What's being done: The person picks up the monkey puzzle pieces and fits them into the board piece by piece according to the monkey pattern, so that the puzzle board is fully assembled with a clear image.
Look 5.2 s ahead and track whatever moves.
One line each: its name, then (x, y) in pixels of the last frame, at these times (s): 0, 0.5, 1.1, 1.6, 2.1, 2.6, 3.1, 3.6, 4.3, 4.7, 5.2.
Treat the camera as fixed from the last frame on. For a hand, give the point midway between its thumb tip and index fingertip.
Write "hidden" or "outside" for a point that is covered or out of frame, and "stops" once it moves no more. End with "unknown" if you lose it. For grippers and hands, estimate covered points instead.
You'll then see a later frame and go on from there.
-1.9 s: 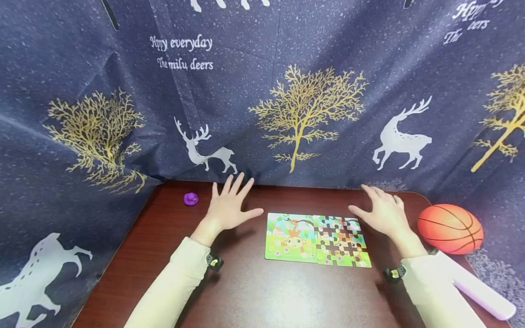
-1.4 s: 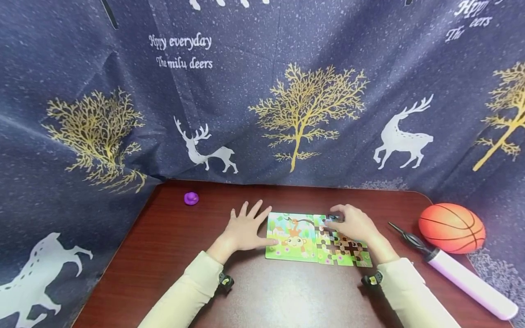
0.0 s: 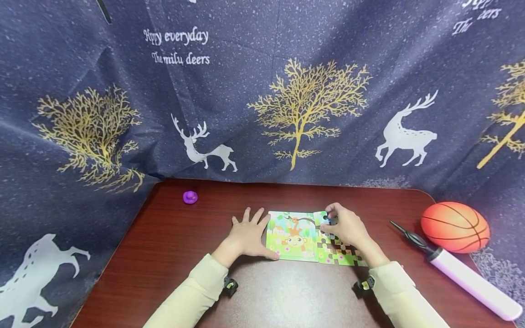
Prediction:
pale green and white corner puzzle piece: (322, 218) (320, 218) (304, 219) (280, 218) stops
right hand: (323, 220) (324, 214) (307, 217) (284, 219) (281, 218) (288, 216) (333, 214) (339, 220) stops

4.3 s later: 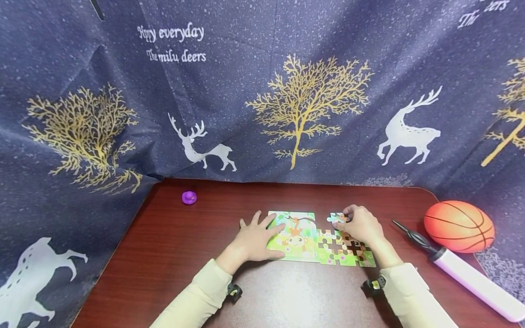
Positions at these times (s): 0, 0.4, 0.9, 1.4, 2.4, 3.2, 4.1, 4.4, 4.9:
blue edge puzzle piece with monkey tail: (336, 219) (336, 217) (336, 217) (333, 215) (314, 217) (293, 219) stops
right hand: (339, 221) (338, 219) (339, 217) (340, 217) (318, 215) (296, 218) (310, 215) (331, 212) (355, 219)

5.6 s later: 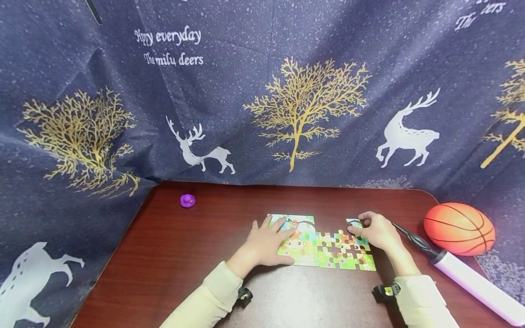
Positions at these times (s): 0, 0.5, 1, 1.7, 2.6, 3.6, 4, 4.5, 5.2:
corner puzzle piece with brown branch: (354, 224) (353, 222) (352, 219) (351, 218) (309, 223) stops
right hand: (354, 225) (354, 225) (356, 223) (353, 215) (313, 222) (317, 219) (327, 231) (329, 241) (329, 242)

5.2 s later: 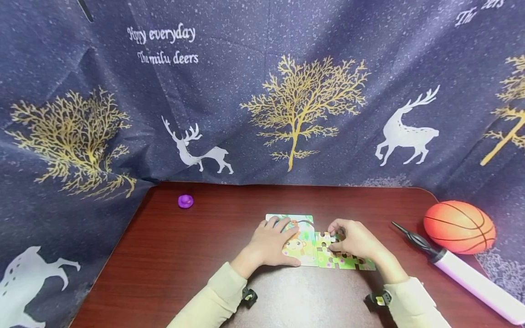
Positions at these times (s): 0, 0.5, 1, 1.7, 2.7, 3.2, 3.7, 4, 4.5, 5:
yellow-green edge puzzle piece: (323, 239) (325, 239) (324, 235) (295, 235) (276, 240) stops
left hand: (299, 246) (291, 243) (271, 244) stops
right hand: (328, 242) (327, 242) (328, 235) (298, 232) (282, 236) (283, 240) (284, 238) (303, 230) (338, 233) (340, 243)

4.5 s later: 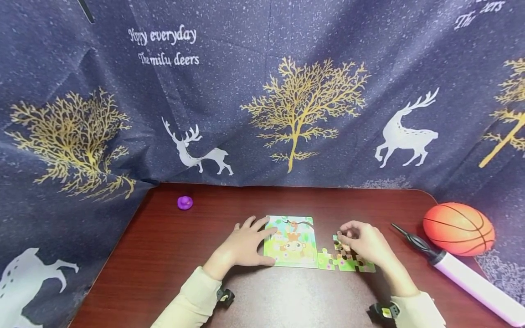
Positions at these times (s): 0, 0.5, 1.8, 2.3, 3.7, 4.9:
orange monkey-face puzzle piece: (341, 241) (342, 240) (341, 238) (340, 238) (322, 236) (294, 239)
right hand: (338, 234) (340, 245) (342, 243) (341, 242) (323, 230) (294, 233)

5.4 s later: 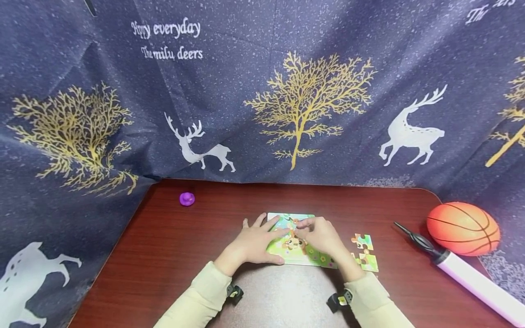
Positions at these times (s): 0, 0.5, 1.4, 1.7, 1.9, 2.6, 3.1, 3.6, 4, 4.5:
right hand: (294, 231) (296, 246) (296, 245) (296, 246) (296, 245) (300, 242) (346, 233) (364, 242) (363, 242) (362, 237)

